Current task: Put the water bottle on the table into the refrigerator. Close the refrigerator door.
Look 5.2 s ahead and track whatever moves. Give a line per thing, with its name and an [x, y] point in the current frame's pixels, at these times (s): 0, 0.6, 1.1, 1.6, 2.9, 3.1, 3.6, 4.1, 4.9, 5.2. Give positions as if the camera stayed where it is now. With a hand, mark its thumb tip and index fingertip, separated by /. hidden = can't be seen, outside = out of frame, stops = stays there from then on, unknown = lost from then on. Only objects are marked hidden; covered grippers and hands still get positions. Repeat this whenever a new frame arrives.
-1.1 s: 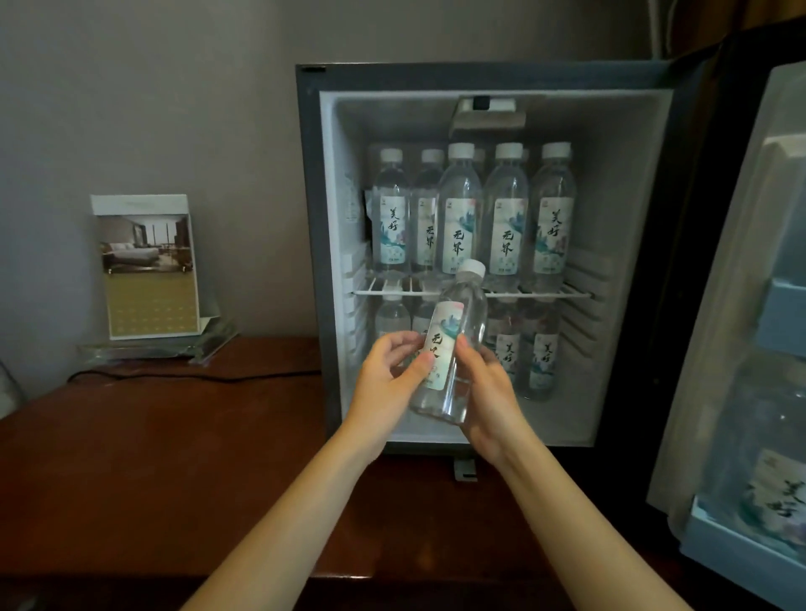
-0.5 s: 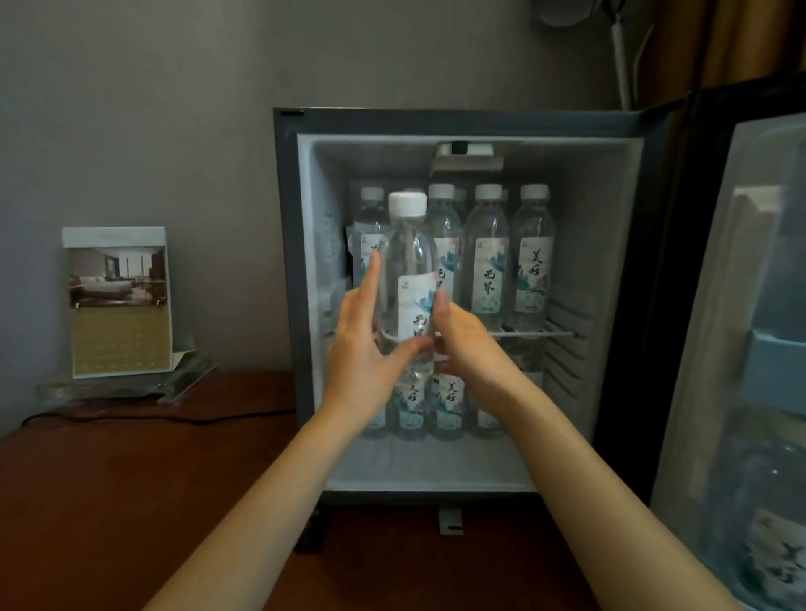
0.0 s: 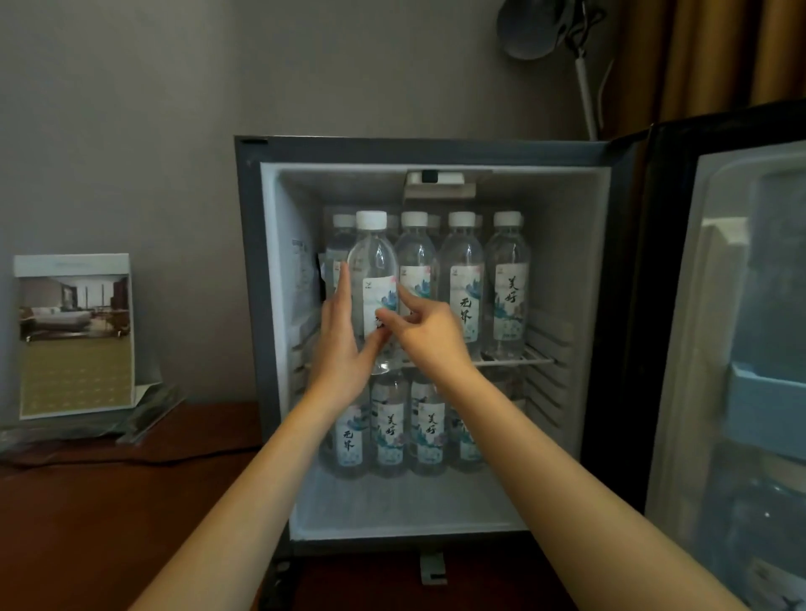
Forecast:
clear water bottle with white cap: [374, 292] [369, 288] [369, 288] [367, 290] [381, 308] [381, 308] [381, 308] [381, 308] hidden hidden
dark gray mini refrigerator door: [733, 372] [733, 372] [733, 372] [733, 372] [733, 372] [767, 352] [738, 345] [753, 387] [452, 350] [448, 350]
left hand: [388, 322]/[342, 259] [387, 339]/[340, 290] [390, 338]/[340, 297] [392, 361]/[346, 303] outside outside outside unknown
right hand: [378, 306]/[395, 278] [400, 347]/[383, 311] [402, 345]/[391, 311] [405, 358]/[396, 321] unknown

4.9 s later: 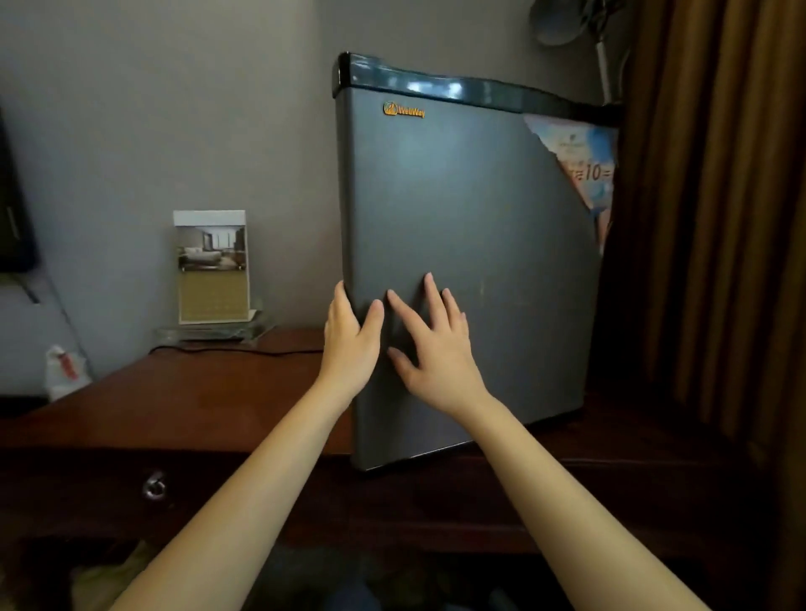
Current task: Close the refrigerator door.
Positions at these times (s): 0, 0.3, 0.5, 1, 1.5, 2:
left hand: [375, 301]/[345, 276] [356, 281]/[341, 268] [359, 276]/[347, 264] [359, 275]/[347, 268] [341, 313]/[347, 316] [278, 353]/[289, 354]
right hand: [391, 348]/[389, 288] [383, 330]/[368, 282] [379, 339]/[368, 282] [390, 339]/[373, 277] [384, 328]/[378, 285] [330, 335]/[325, 317]

